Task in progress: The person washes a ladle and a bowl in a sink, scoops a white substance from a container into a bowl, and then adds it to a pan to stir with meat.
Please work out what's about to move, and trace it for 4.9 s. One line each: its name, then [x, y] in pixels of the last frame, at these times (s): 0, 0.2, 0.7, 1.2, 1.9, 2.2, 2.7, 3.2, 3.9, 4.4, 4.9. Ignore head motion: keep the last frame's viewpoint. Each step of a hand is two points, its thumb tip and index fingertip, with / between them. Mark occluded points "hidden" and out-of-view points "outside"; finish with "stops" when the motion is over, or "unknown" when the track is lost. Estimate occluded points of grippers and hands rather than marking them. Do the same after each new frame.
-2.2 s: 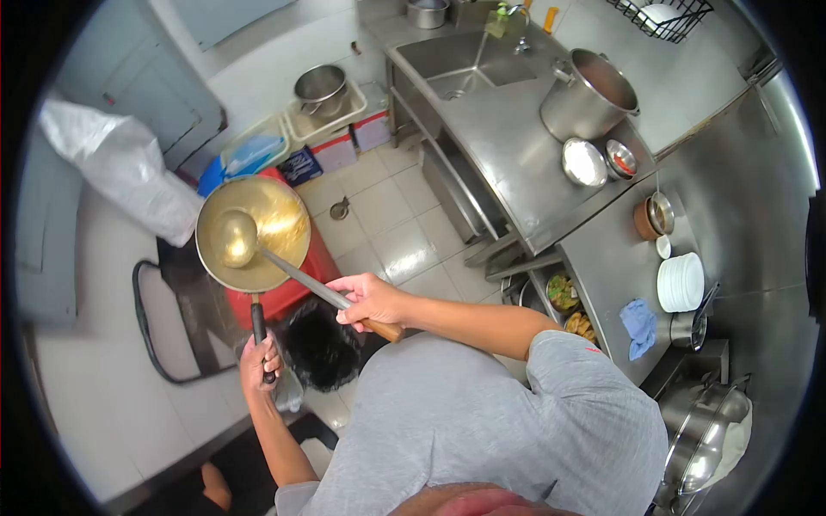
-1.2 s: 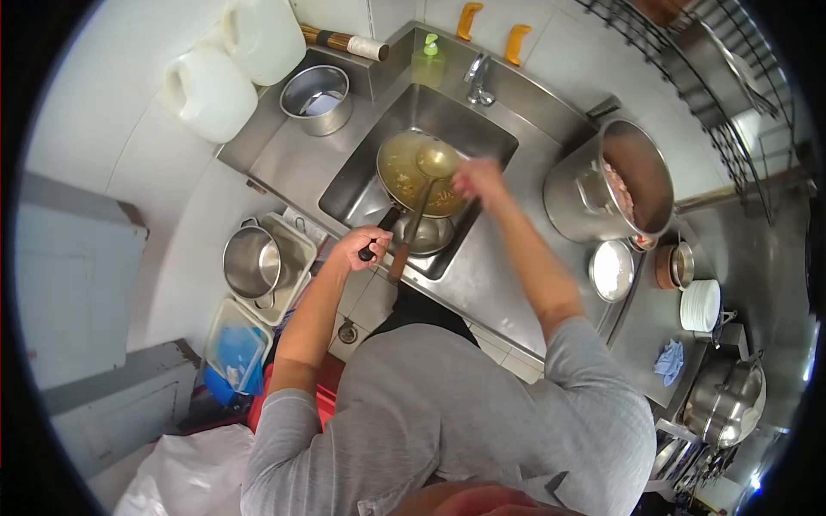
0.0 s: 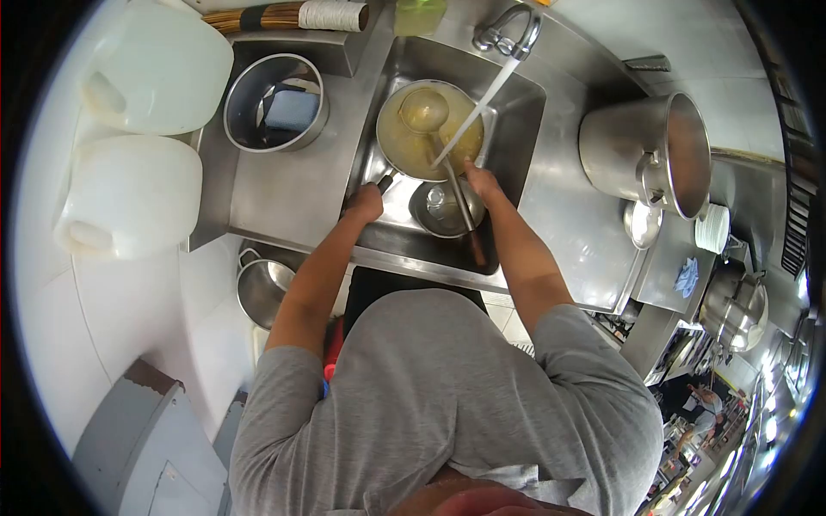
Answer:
long steel ladle with wooden grip: [449, 170] [449, 170] [449, 177] [492, 219] [504, 209] [507, 215] [517, 216] [523, 222] [526, 215] [532, 225] [510, 229]
empty steel bowl: [447, 206] [412, 207] stops
left hand: [372, 198]/[371, 194] [373, 198]/[373, 196] [380, 195]/[375, 188] [404, 114]/[401, 107] [446, 72]/[443, 59] [484, 85]/[484, 86] [514, 133]/[490, 121] [484, 110]/[487, 110] [457, 126]/[459, 137] [460, 120]/[457, 112] [467, 108]/[456, 108]
right hand: [464, 158]/[471, 169] [461, 165]/[444, 185] [456, 204]/[447, 205] [502, 244]/[493, 242] [522, 277]/[526, 235] [529, 289]/[533, 247] [537, 295]/[540, 253] [522, 284]/[522, 248] [521, 270]/[519, 237] [522, 275]/[515, 243] [507, 275]/[498, 256]

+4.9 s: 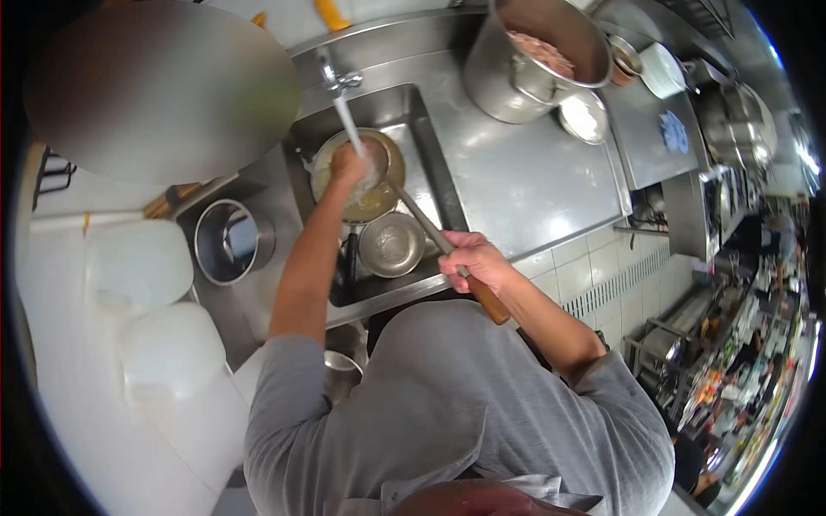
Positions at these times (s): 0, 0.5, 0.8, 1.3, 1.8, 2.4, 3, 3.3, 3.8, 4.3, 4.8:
long steel ladle with wooden grip: [425, 222] [429, 224] [431, 221] [427, 210] [428, 228] [433, 234] [430, 236] [427, 226] [434, 231] [395, 219] [364, 214]
left hand: [365, 146]/[359, 150] [378, 145]/[377, 143] [368, 157]/[361, 161] [363, 137]/[356, 140] [379, 159]/[352, 146] [380, 160]/[380, 160] [379, 150]/[379, 161] [386, 139]/[385, 151] [361, 158]/[360, 167] [377, 163]/[388, 162] [363, 163]/[366, 167]
right hand: [445, 259]/[434, 248] [447, 259]/[439, 246] [454, 260]/[442, 239] [452, 255]/[435, 233] [448, 267]/[438, 245] [449, 278]/[434, 267] [481, 292]/[462, 248] [486, 278]/[461, 236] [444, 264]/[434, 247] [397, 249]/[400, 248] [524, 105]/[534, 95]

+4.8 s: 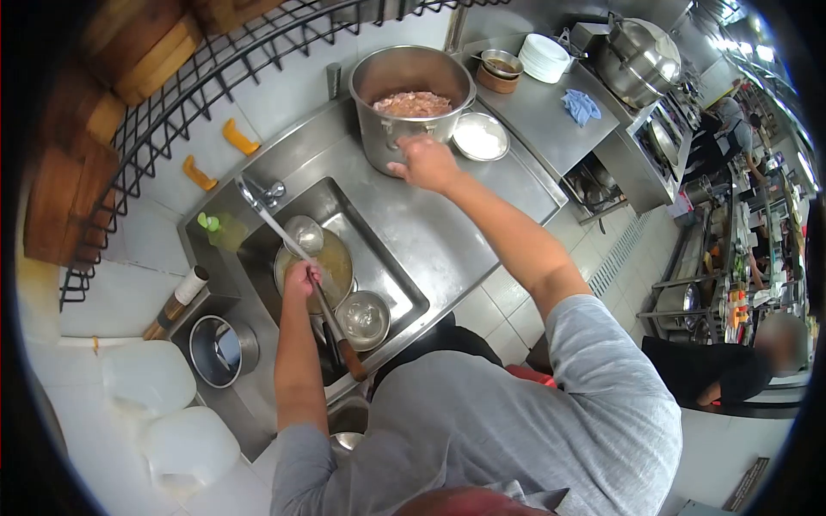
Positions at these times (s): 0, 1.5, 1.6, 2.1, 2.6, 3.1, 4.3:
long steel ladle with wooden grip: [324, 301] [288, 285] [293, 283] [291, 288] [300, 302] [305, 300] [308, 309]
large steel stockpot of meat: [409, 108] [498, 178] stops
shallow steel bowl for white powder: [480, 137] hidden [489, 121] [520, 123] [556, 107] [522, 140] [544, 156]
right hand: [395, 159]/[403, 146] [539, 157]/[539, 170] [515, 152]/[519, 164] [535, 141]/[536, 141] [584, 135]/[582, 134] [559, 161]/[560, 158] [573, 170]/[575, 167]

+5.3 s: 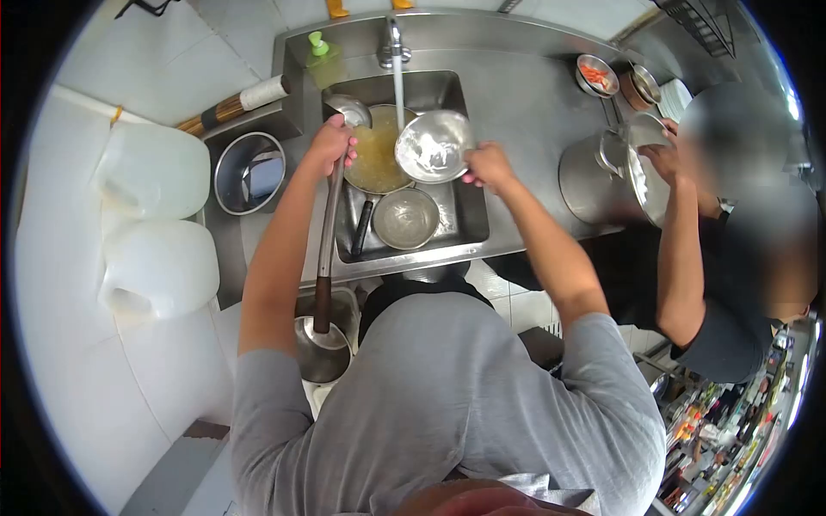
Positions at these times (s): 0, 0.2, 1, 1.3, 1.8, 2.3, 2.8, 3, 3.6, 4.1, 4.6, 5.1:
long steel ladle with wooden grip: [332, 200] [317, 217] [337, 207] [358, 202] [364, 214] [362, 211] [364, 223] [358, 221] [361, 211] [366, 209] [402, 189] [436, 186]
shallow steel bowl for white powder: [435, 147] [396, 154] [432, 203] stops
left hand: [351, 130]/[352, 127] [342, 144]/[342, 141] [362, 143]/[362, 138] [388, 145]/[390, 143] [380, 167]/[379, 170] [380, 162]/[384, 164] [399, 158]/[400, 147] [392, 152]/[395, 151] [390, 137]/[390, 141] [392, 145]/[390, 144] [396, 130]/[398, 130] [414, 131]/[402, 125]
right hand: [465, 153]/[466, 160] [423, 153]/[422, 160] [395, 107]/[392, 110] [376, 93]/[372, 103] [399, 146]/[399, 142] [370, 123]/[367, 125] [392, 92]/[369, 103] [388, 106]/[371, 124] [403, 116]/[389, 123] [387, 111]/[386, 110] [402, 166]/[406, 162] [444, 207]/[441, 201]

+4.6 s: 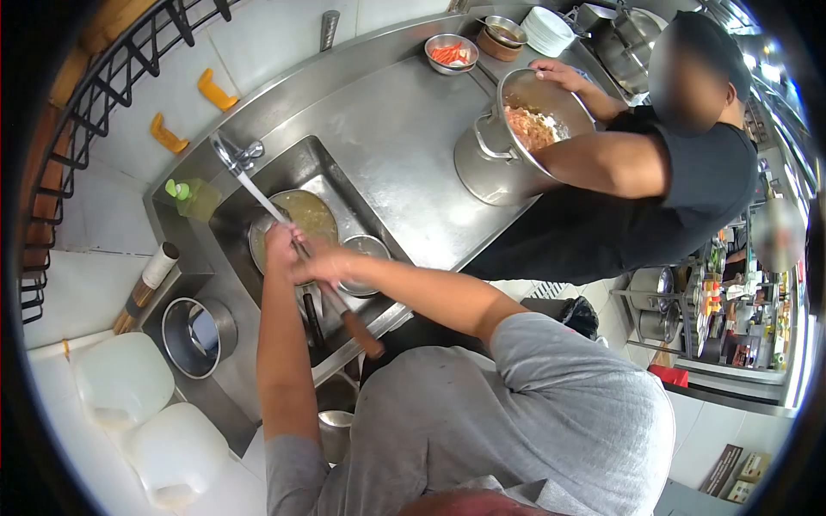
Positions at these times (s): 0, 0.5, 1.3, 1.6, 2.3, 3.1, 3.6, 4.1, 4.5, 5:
long steel ladle with wooden grip: [319, 281] [344, 267] [340, 256] [331, 261] [340, 254] [347, 250] [328, 275] [305, 277] [301, 345] [294, 385]
left hand: [288, 223]/[289, 222] [300, 221]/[289, 219] [297, 232]/[299, 229] [285, 253]/[279, 233] [293, 213]/[286, 216] [274, 215]/[296, 213] [316, 243]/[316, 253] [292, 228]/[292, 220] [281, 290]/[278, 273] [279, 348]/[274, 329]
right hand: [301, 275]/[304, 264] [361, 283]/[357, 275] [338, 258]/[331, 268] [333, 265]/[325, 271] [363, 268]/[350, 246] [356, 268]/[351, 254] [308, 283]/[308, 284] [255, 220]/[254, 226] [253, 146]/[248, 146] [254, 139]/[254, 150]

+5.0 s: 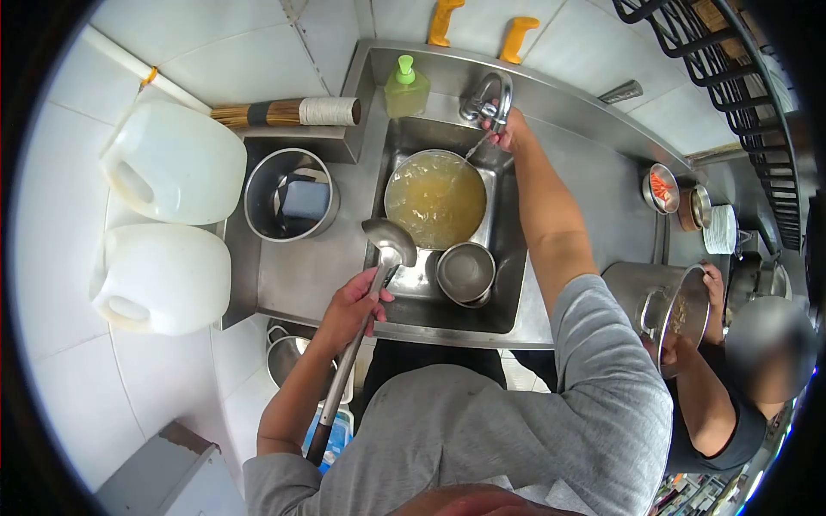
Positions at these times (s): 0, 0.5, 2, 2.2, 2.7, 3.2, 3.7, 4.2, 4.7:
long steel ladle with wooden grip: [359, 333] [366, 325] outside [519, 510] [573, 511] [576, 496] [655, 470] [694, 447] [718, 413]
clean silver frying pan with black handle: hidden hidden hidden [714, 376] [714, 376] [714, 376] [716, 379] [717, 384] [724, 397]
left hand: [379, 293]/[385, 271] [385, 284]/[390, 265] [551, 496]/[547, 494] [551, 506]/[552, 497] [597, 504]/[602, 496] [647, 474]/[650, 466] [705, 398]/[699, 396] [700, 410]/[699, 407] [709, 422]/[708, 420]
right hand: [494, 102]/[488, 110] [499, 99]/[487, 115] outside [495, 512]/[498, 511] [558, 512]/[557, 511] [561, 494]/[560, 498] [638, 477]/[636, 478] [681, 456]/[679, 459] [710, 423]/[707, 426]

